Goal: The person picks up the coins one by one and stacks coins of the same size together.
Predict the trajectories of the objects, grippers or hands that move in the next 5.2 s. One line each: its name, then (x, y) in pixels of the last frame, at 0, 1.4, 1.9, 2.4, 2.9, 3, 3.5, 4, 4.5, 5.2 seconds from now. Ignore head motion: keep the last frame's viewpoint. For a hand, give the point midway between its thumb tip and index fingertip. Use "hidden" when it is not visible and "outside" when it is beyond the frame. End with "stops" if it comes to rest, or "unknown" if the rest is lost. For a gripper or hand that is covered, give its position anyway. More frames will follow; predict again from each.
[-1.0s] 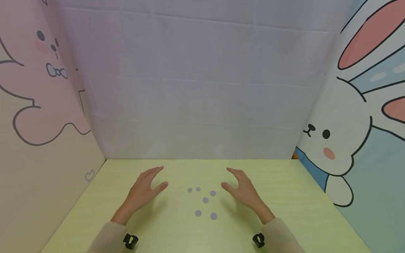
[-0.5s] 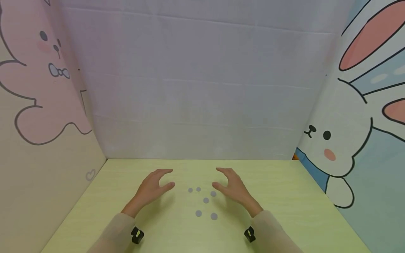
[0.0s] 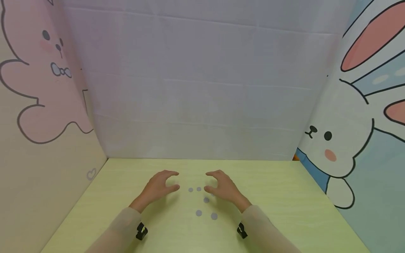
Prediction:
small silver coin: (191, 190) (191, 190) (191, 190) (191, 190) (191, 190) (191, 190) (190, 191) (189, 194) (185, 198) (181, 204)
left hand: (177, 180) (185, 188) (187, 189) (187, 190) (187, 191) (187, 191) (188, 192) (186, 194) (183, 197) (178, 203)
right hand: (204, 181) (195, 189) (193, 190) (192, 190) (191, 191) (191, 191) (191, 191) (189, 194) (185, 197) (181, 203)

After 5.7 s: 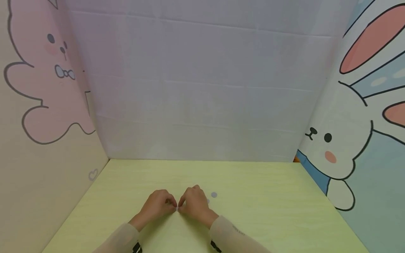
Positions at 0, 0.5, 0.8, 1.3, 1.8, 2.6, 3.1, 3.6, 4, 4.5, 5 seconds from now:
small silver coin: (178, 209) (175, 213) (173, 215) stops
left hand: (175, 208) (172, 212) (171, 215) (170, 218) stops
right hand: (178, 208) (176, 213) (174, 216) (172, 219) (186, 196) (199, 189) (197, 192) stops

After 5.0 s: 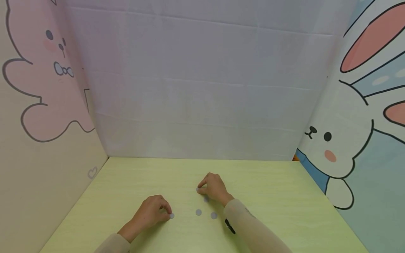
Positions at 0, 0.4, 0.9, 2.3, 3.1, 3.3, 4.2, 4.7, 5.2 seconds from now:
small silver coin: (197, 190) (197, 190) (198, 190) (189, 200) (178, 210) (176, 212) (172, 215) stops
right hand: (196, 191) (196, 191) (197, 191) (187, 200) (178, 211) (176, 212) (171, 216) stops

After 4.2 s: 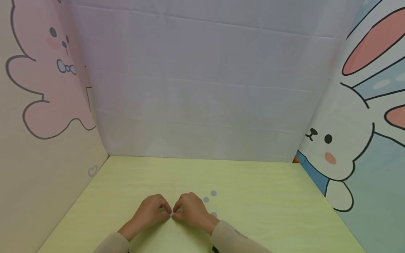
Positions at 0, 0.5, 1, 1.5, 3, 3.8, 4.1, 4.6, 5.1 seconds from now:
right hand: (172, 215) (171, 215) (173, 217) (172, 216) (172, 216) (172, 217) (173, 217) (185, 204) (198, 203)

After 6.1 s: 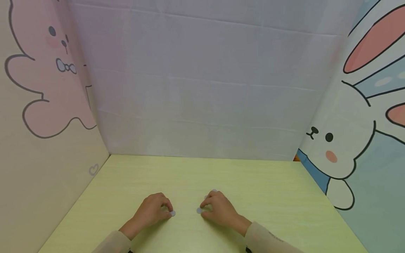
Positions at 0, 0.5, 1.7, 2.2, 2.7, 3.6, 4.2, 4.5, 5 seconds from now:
left hand: (172, 215) (171, 215) (170, 215) (170, 214) (170, 214) (174, 210) (186, 211) (189, 212) (191, 212)

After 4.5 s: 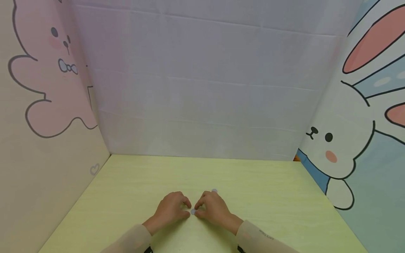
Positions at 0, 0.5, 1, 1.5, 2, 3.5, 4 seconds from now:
right hand: (194, 212) (194, 212) (195, 212) (205, 201) (211, 195) (207, 200) (207, 201)

